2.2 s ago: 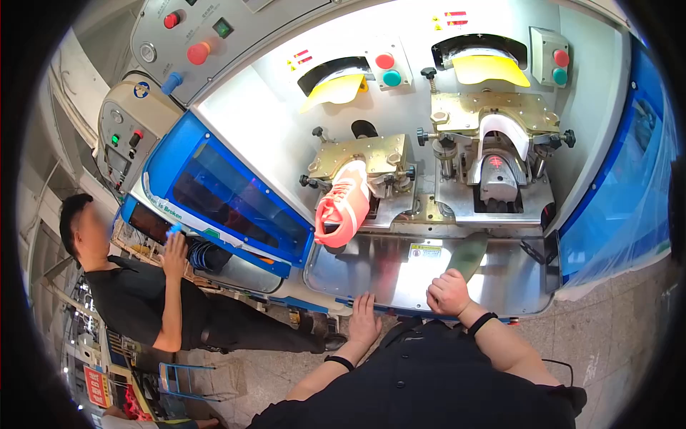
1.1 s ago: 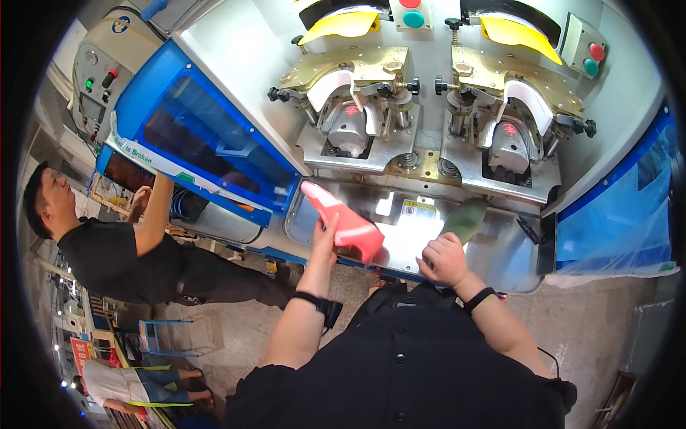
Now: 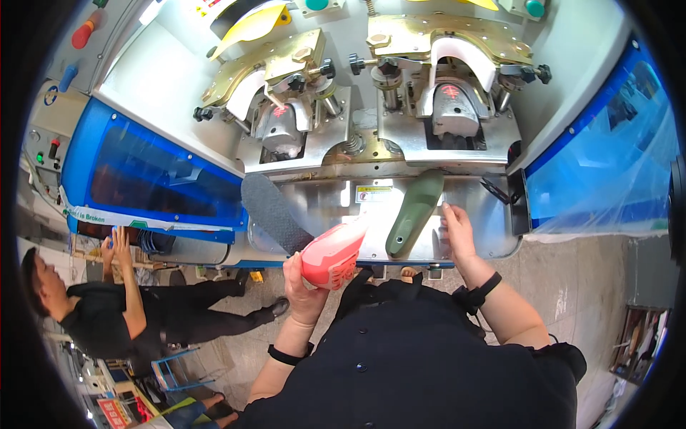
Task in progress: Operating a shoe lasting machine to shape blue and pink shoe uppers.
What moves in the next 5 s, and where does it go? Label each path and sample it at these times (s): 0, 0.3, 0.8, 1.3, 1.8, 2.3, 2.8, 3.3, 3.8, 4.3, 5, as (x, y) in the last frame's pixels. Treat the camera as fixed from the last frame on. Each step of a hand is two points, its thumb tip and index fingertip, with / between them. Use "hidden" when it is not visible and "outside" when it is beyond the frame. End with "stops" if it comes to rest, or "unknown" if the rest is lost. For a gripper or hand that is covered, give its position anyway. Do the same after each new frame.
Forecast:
pink shoe upper: (332, 255) (311, 245) (243, 368) outside outside outside outside hidden hidden hidden hidden
green shoe last: (416, 212) (403, 206) (379, 229) outside outside hidden outside hidden hidden hidden outside
left hand: (334, 270)/(298, 253) (330, 281)/(283, 263) (270, 361)/(265, 341) outside outside outside unknown
right hand: (440, 205)/(441, 208) (394, 221)/(426, 199) (404, 219)/(396, 201) (302, 394)/(298, 401) outside outside outside unknown

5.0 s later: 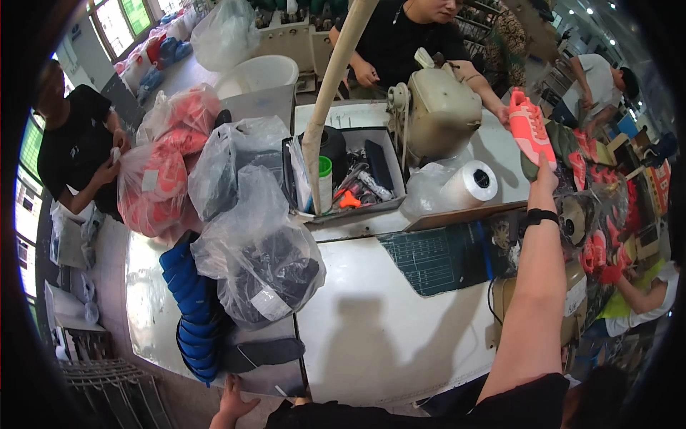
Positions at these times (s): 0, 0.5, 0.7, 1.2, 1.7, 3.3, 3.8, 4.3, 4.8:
pink shoe upper: (531, 129) (493, 133) (493, 133) hidden hidden hidden hidden hidden hidden
stack of blue shoe uppers: (196, 309) (196, 309) (196, 309) (199, 320) (206, 328) outside hidden hidden hidden
left hand: (260, 403)/(235, 374) (260, 397)/(238, 377) (218, 383)/(219, 389) (181, 273)/(152, 250) (185, 308)/(182, 279) outside unknown
right hand: (543, 150)/(543, 159) (554, 159)/(556, 156) (545, 191)/(544, 198) (245, 380)/(249, 386) (196, 374)/(213, 368) unknown

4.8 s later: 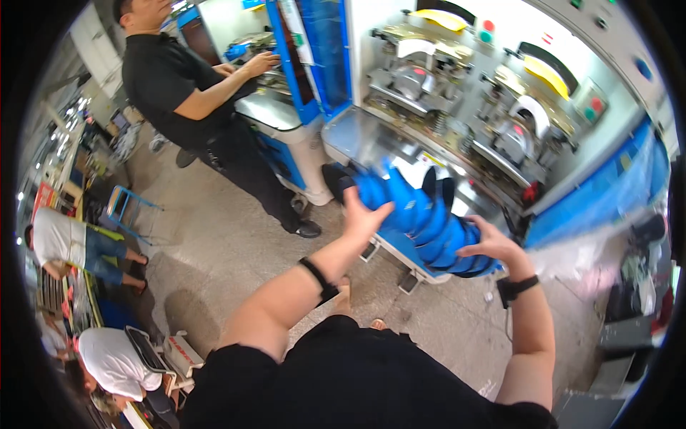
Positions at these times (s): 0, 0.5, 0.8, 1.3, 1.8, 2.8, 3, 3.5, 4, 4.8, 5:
stack of blue shoe uppers: (420, 218) (449, 182) (456, 185) stops
blue shoe upper: hidden hidden hidden (399, 146) (410, 113) (557, 65) stops
blue shoe upper: hidden hidden hidden hidden hidden (407, 143) (407, 143) (405, 142) (388, 132) (442, 9) (454, 11)
left hand: (391, 204)/(362, 185) (425, 173)/(421, 158) (404, 167)/(403, 162) (354, 158)/(350, 160) (395, 113)/(401, 112) (372, 146)/(376, 142) (353, 151)/(356, 150) (393, 152)/(393, 155) (376, 132)/(385, 134) (361, 92)/(371, 95) (359, 95)/(368, 99)
right hand: (460, 256)/(463, 220) (488, 199)/(493, 180) (418, 177)/(409, 162) (412, 151)/(412, 143) (434, 137)/(440, 123) (579, 100)/(585, 96) (576, 117)/(579, 112) (425, 152)/(423, 144) (427, 129)/(417, 131) (449, 21)/(452, 14) (465, 16)/(470, 13)

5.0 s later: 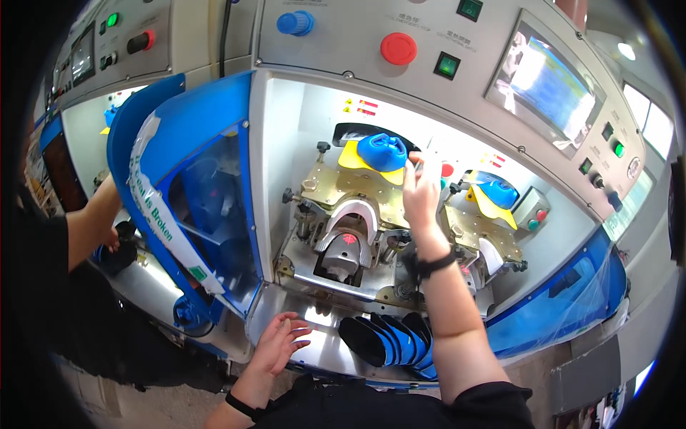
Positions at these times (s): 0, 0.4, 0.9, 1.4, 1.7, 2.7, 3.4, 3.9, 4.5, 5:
stack of blue shoe uppers: (394, 342) (394, 342) (394, 342) (407, 348) (425, 341) stops
blue shoe upper: hidden hidden hidden hidden hidden (314, 336) (346, 340) stops
left hand: (284, 320)/(294, 316) (304, 321)/(309, 319) (334, 341)/(339, 346) (390, 356)/(383, 349) (401, 350)/(394, 348) (347, 360)/(341, 352) (309, 333)/(306, 343) (316, 344)/(311, 348) (317, 344)/(313, 349) (320, 326)/(315, 339)
right hand: (408, 169)/(414, 163) (418, 211)/(419, 199) (434, 343)/(436, 339) (440, 377)/(466, 371) (450, 359)/(472, 348) (415, 330)/(418, 327) (426, 243)/(434, 225) (440, 169)/(452, 164) (438, 169)/(453, 152) (373, 170)/(386, 160)

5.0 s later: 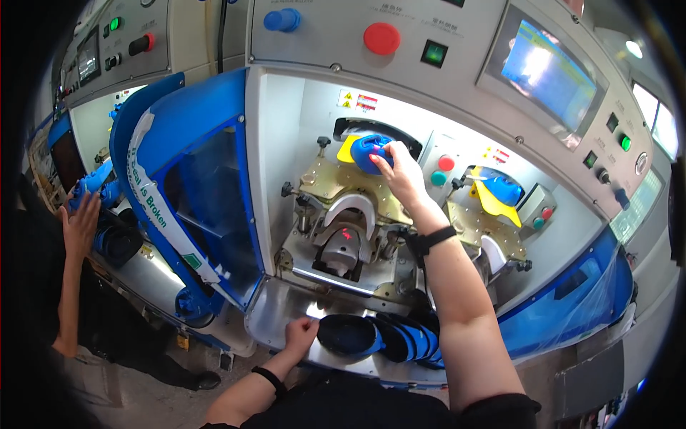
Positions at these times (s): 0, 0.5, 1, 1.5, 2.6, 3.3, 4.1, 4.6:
blue shoe upper: (372, 152) (339, 256) (340, 250) (340, 249) (332, 254) stops
blue shoe upper: (349, 336) (349, 336) (349, 336) (349, 336) (351, 324) (355, 256) (379, 141) (379, 141)
left hand: (318, 320)/(313, 333) (324, 277)/(333, 277) (325, 268)/(333, 270) (324, 267)/(333, 274) (308, 270)/(320, 279) (332, 291)/(341, 273) (307, 317)/(311, 306) (350, 340)/(353, 342)
right hand: (371, 164)/(384, 154) (335, 295)/(343, 281) (327, 272)/(335, 252) (324, 272)/(334, 250) (372, 349)/(377, 341) (367, 311)/(374, 297) (407, 198)/(415, 194) (450, 308)/(450, 305)

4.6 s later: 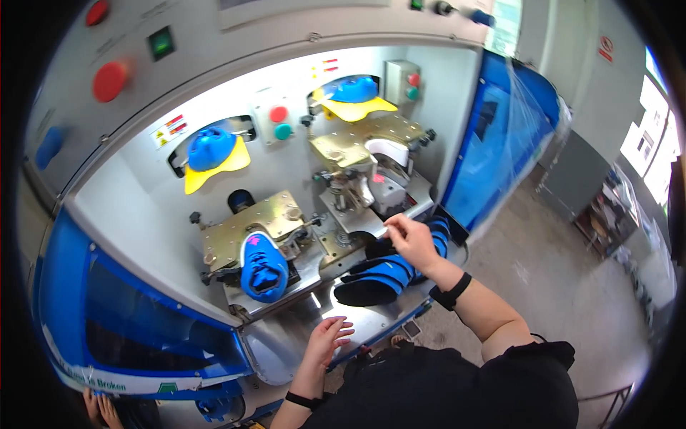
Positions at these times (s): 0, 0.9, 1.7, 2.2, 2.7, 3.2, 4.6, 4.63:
blue shoe upper: (353, 90) (353, 90) (353, 90) (348, 91) (376, 124) (388, 204) (379, 201) (380, 202)
left hand: (340, 320)/(345, 318) (327, 325)/(328, 326) (332, 339)/(326, 338) (345, 330)/(343, 331) (402, 303)/(408, 300) (391, 230)/(402, 226) (384, 224)/(394, 226) (384, 224)/(395, 226)
right hand: (391, 227)/(388, 224) (426, 224)/(424, 221) (456, 213)/(455, 210) (376, 94)/(377, 84) (389, 147)/(399, 140) (412, 228)/(416, 218) (390, 217)/(383, 197) (390, 217)/(382, 197)

